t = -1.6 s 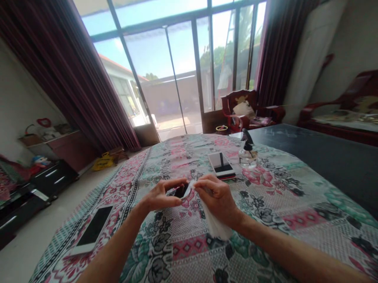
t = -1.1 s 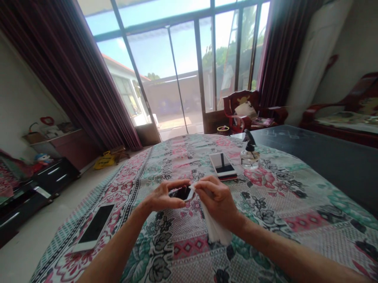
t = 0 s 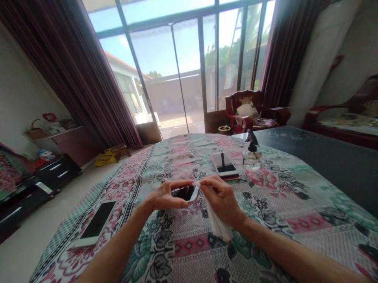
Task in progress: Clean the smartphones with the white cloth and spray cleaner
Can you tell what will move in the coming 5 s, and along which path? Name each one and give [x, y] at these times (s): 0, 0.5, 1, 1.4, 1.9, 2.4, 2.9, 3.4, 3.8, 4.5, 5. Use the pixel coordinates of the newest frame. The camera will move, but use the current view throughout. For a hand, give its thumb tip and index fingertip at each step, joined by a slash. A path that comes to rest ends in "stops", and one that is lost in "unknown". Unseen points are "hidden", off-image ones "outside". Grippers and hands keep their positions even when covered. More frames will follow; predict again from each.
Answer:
white cloth: [217, 221] [217, 222] [217, 222] [214, 234] [214, 230] [216, 225] [218, 218] [215, 227] [215, 226] [216, 220] [215, 220]
left hand: [185, 205]/[192, 183] [186, 205]/[192, 182] [186, 205]/[193, 183] [184, 202]/[190, 182] [186, 203]/[191, 183] [186, 204]/[193, 183] [183, 204]/[192, 184] [185, 203]/[192, 182] [188, 204]/[192, 183] [187, 217]/[193, 184] [169, 209]/[180, 182]
right hand: [201, 185]/[199, 186] [201, 186]/[198, 187] [202, 185]/[199, 186] [195, 196]/[192, 196] [199, 191]/[196, 192] [201, 188]/[199, 189] [205, 181]/[203, 182] [199, 189]/[197, 191] [200, 189]/[198, 190] [202, 187]/[200, 188] [199, 191]/[197, 193]

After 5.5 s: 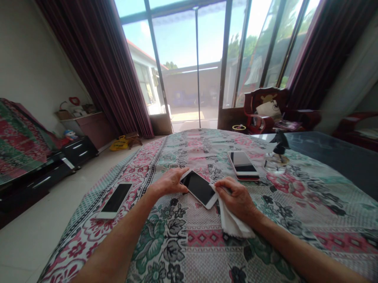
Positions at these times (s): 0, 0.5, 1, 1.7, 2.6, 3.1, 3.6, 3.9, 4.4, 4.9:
white smartphone: [199, 188] [203, 192] [209, 203] [210, 203] [209, 206] [210, 205] [208, 202] [209, 203] [212, 202] [213, 204]
white cloth: [232, 219] [234, 222] [233, 222] [230, 218] [227, 217] [227, 211] [228, 230] [230, 217] [232, 213] [232, 215]
left hand: [186, 190]/[191, 170] [190, 188]/[196, 169] [199, 198]/[204, 177] [200, 207]/[204, 177] [198, 206]/[203, 173] [198, 206]/[203, 173] [198, 206]/[203, 174] [197, 205]/[203, 173] [204, 210]/[201, 175] [213, 225]/[204, 180]
right hand: [218, 186]/[215, 189] [216, 189]/[214, 191] [216, 188]/[213, 189] [213, 191]/[206, 192] [205, 193]/[201, 197] [209, 188]/[203, 190] [208, 205]/[201, 207] [217, 190]/[210, 190] [219, 186]/[213, 185] [219, 185]/[214, 185]

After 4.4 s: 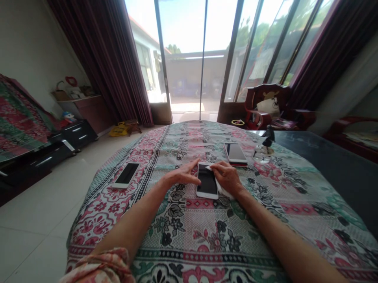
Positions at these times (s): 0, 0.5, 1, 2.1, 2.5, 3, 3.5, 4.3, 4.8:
white cloth: [221, 189] [222, 190] [221, 189] [221, 188] [225, 203] [215, 186] [216, 187] [217, 195] [215, 195]
left hand: [200, 185]/[199, 160] [207, 196]/[202, 164] [206, 196]/[201, 164] [207, 197]/[202, 164] [208, 197]/[200, 164] [207, 197]/[200, 164] [207, 196]/[200, 163] [208, 196]/[200, 164] [201, 198]/[198, 164]
right hand: [214, 168]/[209, 168] [214, 168]/[210, 168] [214, 167]/[210, 167] [215, 166]/[210, 165] [213, 182]/[207, 183] [206, 168]/[201, 170] [207, 169]/[202, 171] [207, 175]/[201, 177] [204, 176]/[199, 176]

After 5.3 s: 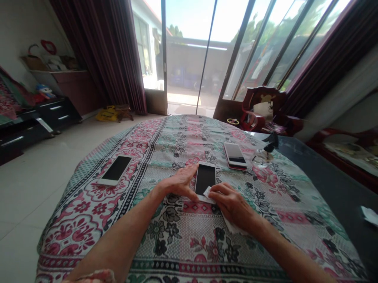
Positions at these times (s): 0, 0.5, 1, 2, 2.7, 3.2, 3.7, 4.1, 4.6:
white cloth: [229, 222] [225, 226] [227, 230] [231, 228] [233, 234] [228, 231] [223, 231] [232, 230] [225, 229]
right hand: [214, 199]/[207, 199] [209, 201]/[202, 204] [209, 203]/[203, 206] [216, 201]/[207, 200] [216, 204]/[207, 206] [212, 202]/[204, 205] [206, 203]/[199, 203] [217, 201]/[208, 203] [207, 201]/[200, 202]

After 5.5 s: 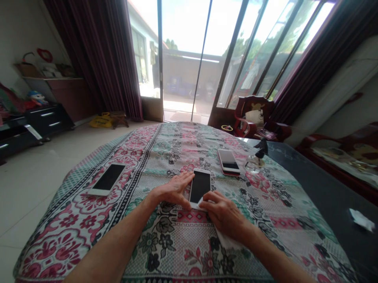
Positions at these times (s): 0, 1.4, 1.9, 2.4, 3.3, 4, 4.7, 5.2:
white smartphone: [200, 188] [200, 189] [200, 187] [200, 187] [201, 189] [199, 189] [194, 188] [182, 186]
white cloth: [223, 237] [231, 242] [216, 236] [212, 233] [236, 217] [231, 222] [231, 219] [229, 217]
left hand: [191, 210]/[196, 175] [187, 203]/[195, 176] [186, 201]/[195, 177] [186, 201]/[196, 177] [183, 197]/[195, 176] [184, 190]/[196, 177] [190, 203]/[194, 176] [198, 204]/[202, 178]
right hand: [207, 208]/[200, 211] [214, 211]/[205, 214] [200, 207]/[193, 209] [196, 206]/[191, 208] [223, 195]/[214, 197] [220, 197]/[213, 197] [221, 191]/[213, 189] [219, 190]/[211, 189]

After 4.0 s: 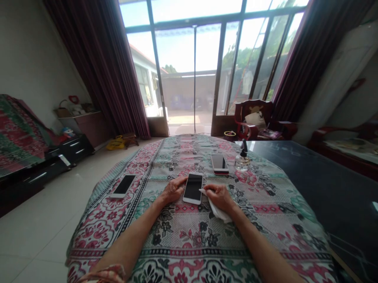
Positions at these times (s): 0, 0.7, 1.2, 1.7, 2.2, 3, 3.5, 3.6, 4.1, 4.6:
white smartphone: [193, 188] [189, 187] [179, 186] [180, 193] [180, 189] [179, 182] [174, 194] [171, 192] [176, 189] [183, 189]
left hand: [180, 190]/[190, 178] [185, 199]/[188, 178] [192, 199]/[194, 178] [184, 208]/[193, 180] [184, 200]/[195, 177] [184, 192]/[189, 171] [184, 186]/[184, 171] [179, 180]/[177, 167] [166, 192]/[173, 172] [182, 208]/[194, 183]
right hand: [208, 191]/[203, 192] [208, 186]/[202, 186] stops

